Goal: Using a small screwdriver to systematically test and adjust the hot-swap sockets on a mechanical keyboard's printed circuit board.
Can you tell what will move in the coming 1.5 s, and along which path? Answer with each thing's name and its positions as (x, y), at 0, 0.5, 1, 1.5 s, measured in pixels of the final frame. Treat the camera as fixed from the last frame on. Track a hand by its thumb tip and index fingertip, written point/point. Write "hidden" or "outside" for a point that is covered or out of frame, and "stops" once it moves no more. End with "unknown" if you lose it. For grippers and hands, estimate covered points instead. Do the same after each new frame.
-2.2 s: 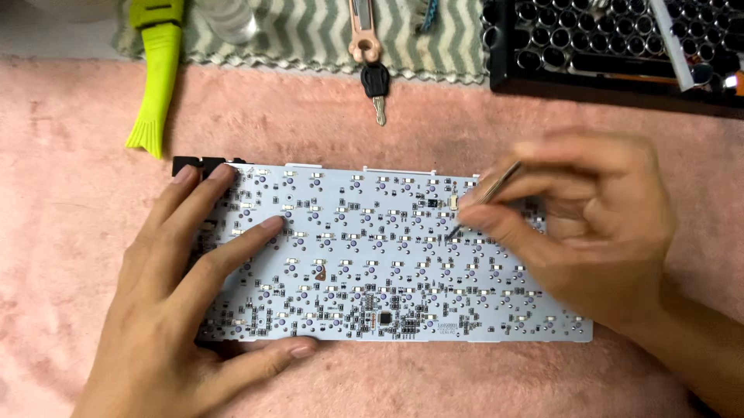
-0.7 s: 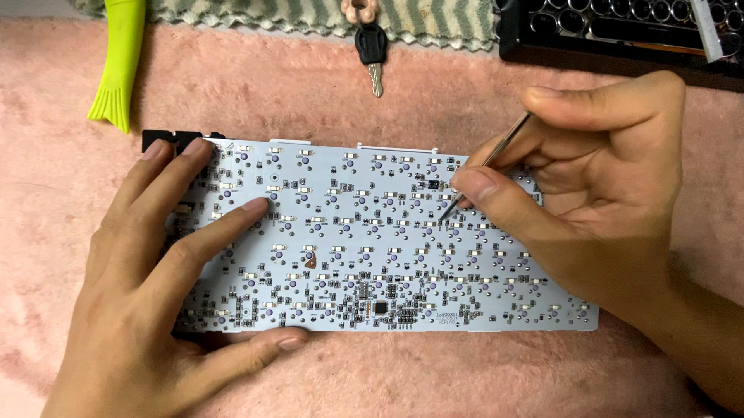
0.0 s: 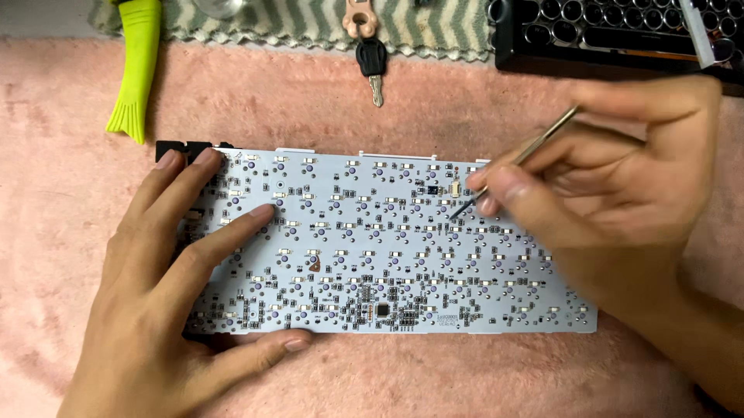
small metal screwdriver: (515, 161) (494, 188) (494, 202) (530, 162)
left hand: (303, 342)/(261, 215) (302, 341)/(264, 213) (300, 341)/(263, 213) (304, 357)/(262, 214)
right hand: (501, 165)/(591, 98) (477, 205)/(540, 129) (473, 215)/(537, 164) (515, 182)/(602, 115)

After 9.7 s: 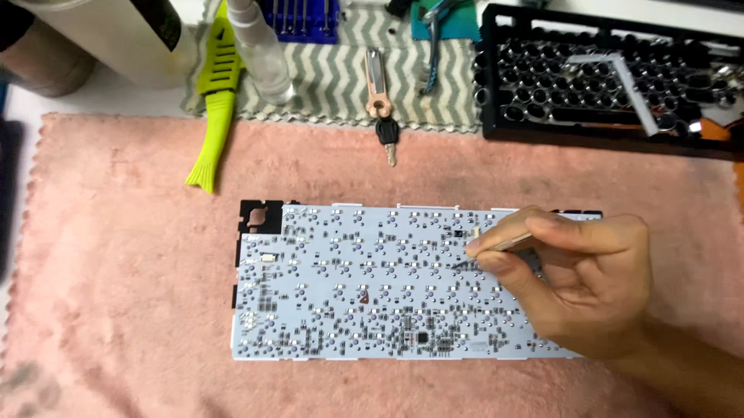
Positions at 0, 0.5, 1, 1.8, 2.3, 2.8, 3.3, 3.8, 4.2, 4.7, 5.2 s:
small metal screwdriver: (500, 247) (488, 255) (483, 258) (474, 213) (464, 206) (458, 211) (449, 222) (448, 223) (454, 219) (448, 228) (448, 239)
right hand: (494, 262)/(530, 209) (475, 269)/(472, 254) (475, 270)/(468, 272) (472, 218)/(497, 154) (455, 219)/(479, 162) (452, 223)/(477, 167) (440, 241)/(476, 183) (430, 247)/(472, 181) (440, 243)/(486, 170) (441, 249)/(471, 180) (432, 258)/(464, 183)

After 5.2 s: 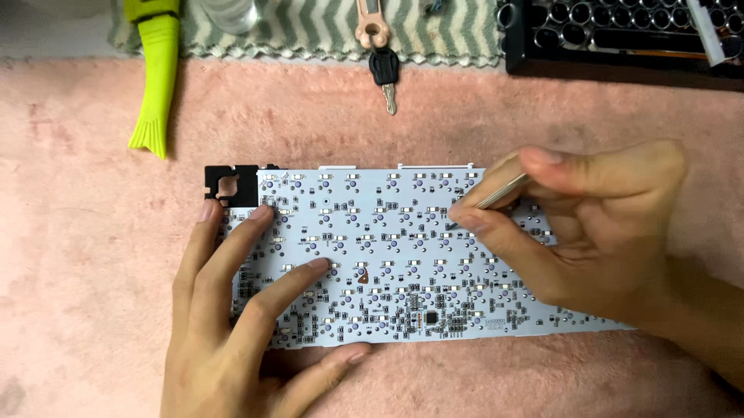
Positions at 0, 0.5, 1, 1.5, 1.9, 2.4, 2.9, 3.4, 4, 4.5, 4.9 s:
small metal screwdriver: (493, 197) (524, 134) (496, 164) (494, 161) (489, 169) (487, 156) (465, 172) (464, 176) (483, 165) (464, 178) (466, 186)
left hand: (364, 350)/(318, 267) (363, 352)/(313, 270) (362, 352)/(315, 268) (358, 353)/(314, 271) (358, 353)/(314, 271) (354, 357)/(311, 272) (356, 354)/(313, 270) (360, 353)/(314, 269) (356, 364)/(314, 278) (101, 388)/(9, 264) (226, 310)/(150, 234)
right hand: (467, 220)/(523, 120) (506, 159)/(558, 49) (477, 188)/(537, 96) (476, 185)/(532, 95) (468, 193)/(528, 102) (473, 180)/(521, 82) (451, 196)/(500, 105) (450, 202)/(504, 114) (461, 193)/(512, 105) (453, 203)/(493, 118) (452, 215)/(499, 128)

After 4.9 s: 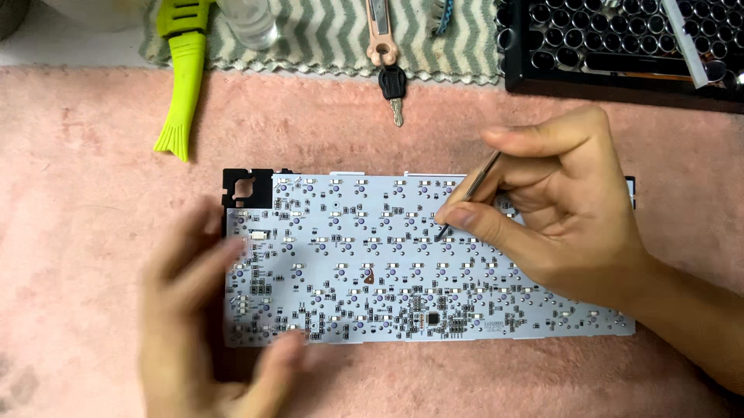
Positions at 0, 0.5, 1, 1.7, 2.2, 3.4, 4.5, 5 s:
small metal screwdriver: (470, 194) (470, 200) (500, 135) (454, 165) (451, 172) (458, 185) (460, 211) (495, 144)
left hand: (245, 304)/(178, 232) (361, 346)/(314, 258) (357, 347)/(308, 259) (355, 346)/(310, 260) (362, 349)/(312, 258) (364, 346)/(314, 256) (363, 346)/(312, 257) (365, 350)/(320, 263)
right hand: (456, 221)/(500, 142) (454, 231)/(493, 142) (488, 161)/(518, 65) (440, 190)/(477, 106) (438, 200)/(474, 115) (447, 209)/(491, 128) (436, 235)/(462, 158) (467, 181)/(507, 94)

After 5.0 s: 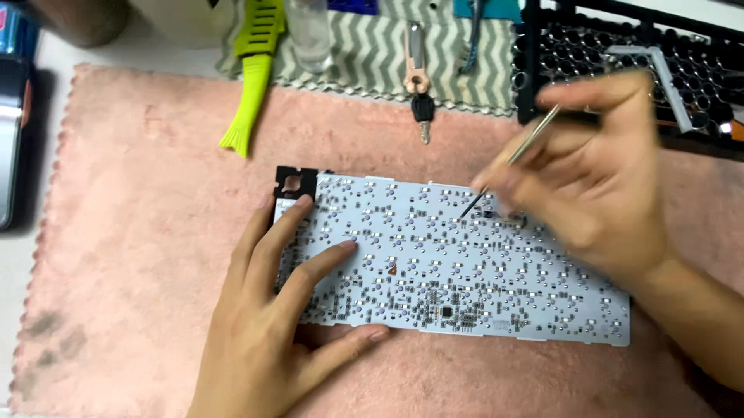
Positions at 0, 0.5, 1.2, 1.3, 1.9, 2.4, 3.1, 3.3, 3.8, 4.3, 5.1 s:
small metal screwdriver: (510, 160) (470, 164) (454, 191) (455, 191) (457, 204) (454, 201) (455, 212) (457, 219) (454, 235) (464, 222) (448, 186)
left hand: (380, 335)/(349, 251) (369, 329)/(332, 246) (371, 333)/(333, 249) (372, 334)/(333, 249) (370, 332)/(333, 248) (367, 335)/(330, 248) (365, 337)/(330, 248) (365, 338)/(329, 249) (363, 338)/(327, 250) (361, 343)/(324, 252) (366, 332)/(332, 248)
right hand: (484, 191)/(523, 119) (454, 182)/(488, 110) (441, 212)/(480, 143) (439, 213)/(480, 144) (444, 226)/(473, 149) (438, 227)/(468, 160) (440, 235)/(465, 160) (440, 243)/(465, 175) (440, 252)/(469, 204) (453, 235)/(481, 187) (440, 202)/(479, 141)

